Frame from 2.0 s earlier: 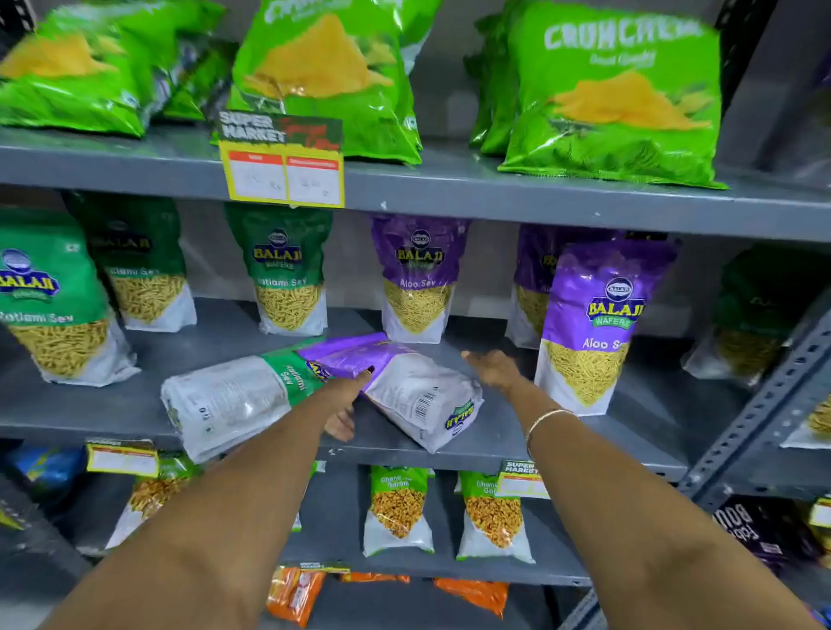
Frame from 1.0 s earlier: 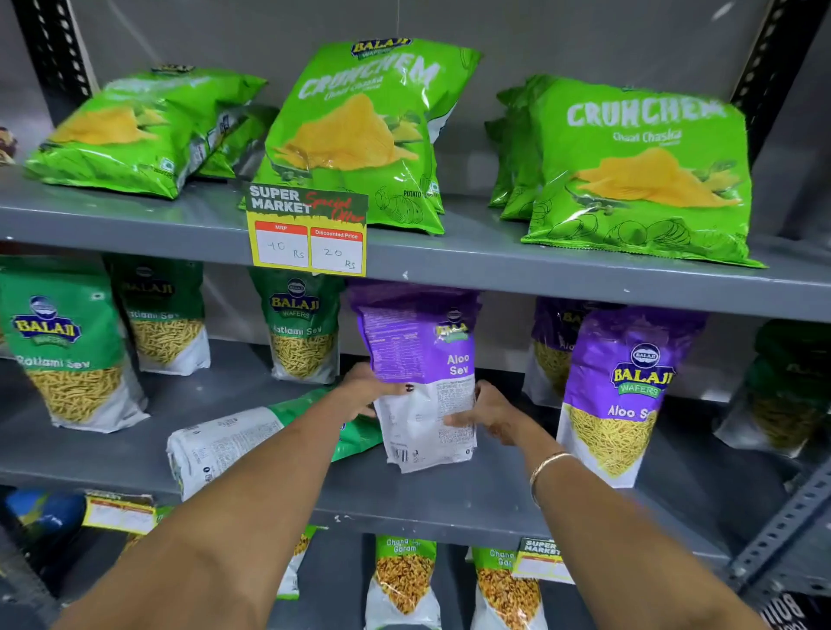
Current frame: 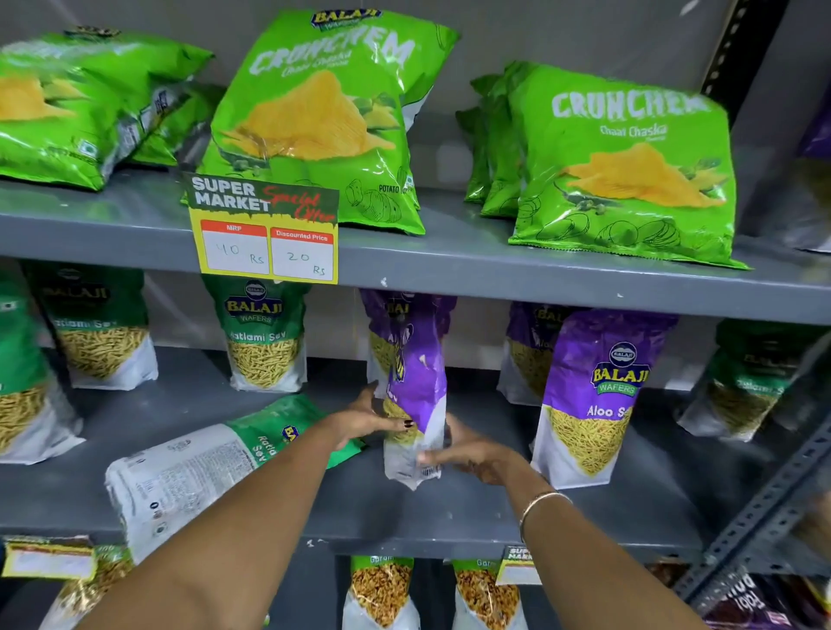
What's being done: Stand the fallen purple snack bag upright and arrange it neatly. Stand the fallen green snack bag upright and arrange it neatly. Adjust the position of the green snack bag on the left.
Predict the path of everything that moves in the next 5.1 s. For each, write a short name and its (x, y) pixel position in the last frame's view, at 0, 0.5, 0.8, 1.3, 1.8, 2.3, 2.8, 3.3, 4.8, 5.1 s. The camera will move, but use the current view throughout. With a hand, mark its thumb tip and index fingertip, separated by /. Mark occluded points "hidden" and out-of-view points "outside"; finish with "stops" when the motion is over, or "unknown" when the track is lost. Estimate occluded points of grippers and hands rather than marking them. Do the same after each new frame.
green Balaji Ratlami Sev bag: (218, 465) (218, 465) (218, 465) (249, 459) (214, 476) (213, 403) (220, 375) (219, 381) (231, 368) (231, 368)
green Balaji Ratlami Sev bag: (23, 377) (23, 377) (23, 377) (23, 377) (23, 377) (23, 377) (23, 377) (23, 377) (23, 377) (3, 361)
left hand: (406, 431)/(382, 388) (398, 430)/(379, 400) (393, 430)/(378, 397) (297, 421)/(278, 402) (189, 452)/(186, 464) (179, 439)/(192, 409) (181, 436)/(190, 392) (175, 433)/(196, 416) (178, 437)/(170, 407) (16, 451)/outside
right hand: (413, 465)/(420, 425) (441, 450)/(445, 407) (440, 436)/(440, 408) (422, 475)/(439, 485) (242, 456)/(242, 476) (228, 400)/(247, 388) (227, 397)/(284, 387) (242, 436)/(250, 410) (251, 464)/(258, 479) (97, 458)/(111, 471)

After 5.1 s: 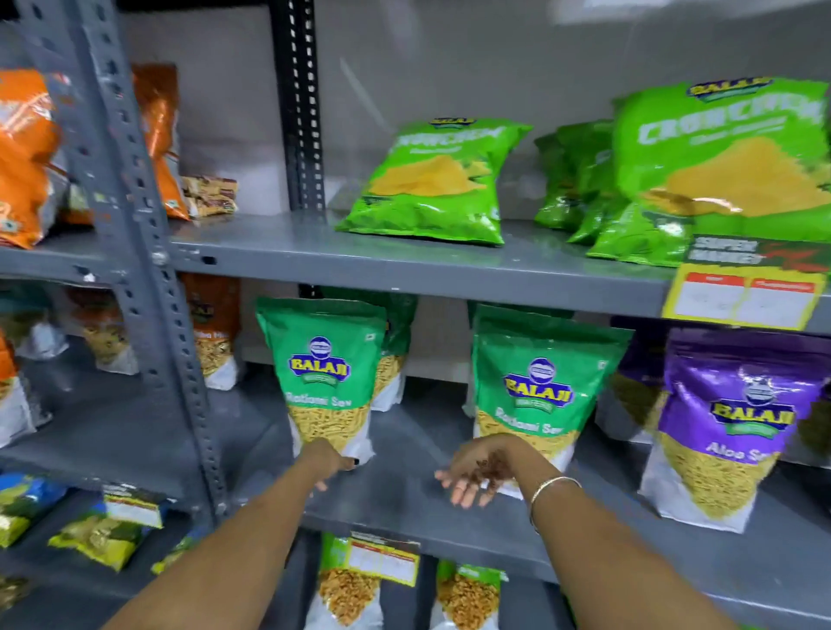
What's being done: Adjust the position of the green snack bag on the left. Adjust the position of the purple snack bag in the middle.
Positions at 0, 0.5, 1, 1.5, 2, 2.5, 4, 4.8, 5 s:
purple Balaji Aloo Sev bag: (731, 429) (731, 429) (731, 429) (731, 429) (731, 429) (731, 429) (731, 429) (767, 467) (778, 476)
green Balaji Ratlami Sev bag: (536, 396) (536, 396) (536, 396) (536, 396) (536, 396) (532, 411) (528, 435) stops
green Balaji Ratlami Sev bag: (325, 381) (336, 387) (329, 407) (331, 411) (308, 416) stops
left hand: (353, 458)/(332, 460) (315, 451)/(302, 434) (300, 477)/(287, 453) (287, 508)/(279, 494) (487, 478)/(470, 454) (505, 481)/(480, 449) (681, 523)/(653, 507) (766, 554)/(687, 509) (762, 560)/(694, 513)
right hand: (426, 473)/(438, 486) (327, 446)/(357, 419) (314, 474)/(355, 438) (321, 480)/(374, 446) (540, 473)/(582, 459) (538, 484)/(544, 449) (734, 511)/(757, 511) (775, 555)/(759, 508) (783, 566)/(766, 511)

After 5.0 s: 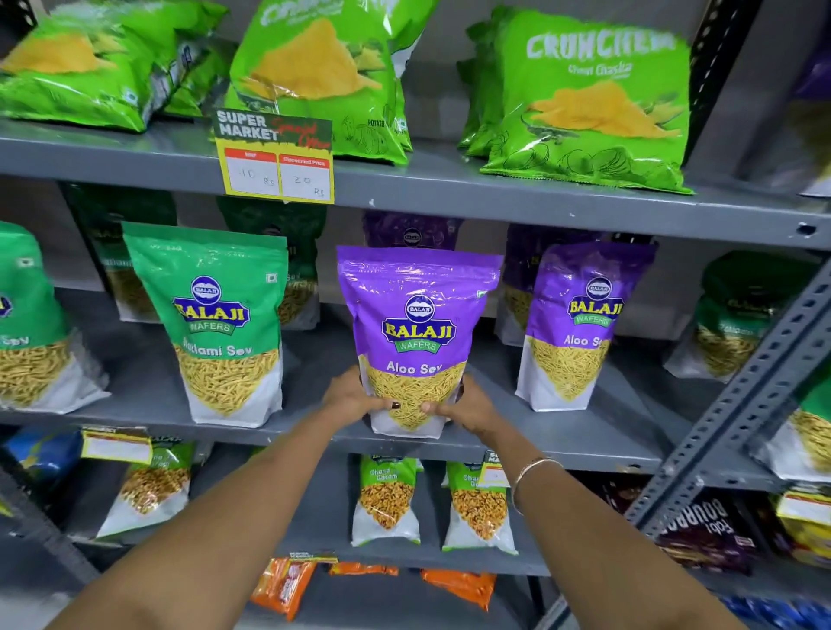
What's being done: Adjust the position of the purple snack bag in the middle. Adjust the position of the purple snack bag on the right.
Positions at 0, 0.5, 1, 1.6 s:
purple Balaji Aloo Sev bag: (579, 326) (579, 326) (570, 328) (595, 353)
left hand: (399, 405)/(379, 380) (427, 441)/(404, 450) (561, 388)/(530, 375) (562, 411)/(547, 402)
right hand: (418, 409)/(439, 375) (491, 399)/(513, 388) (579, 384)/(596, 365) (604, 416)/(617, 396)

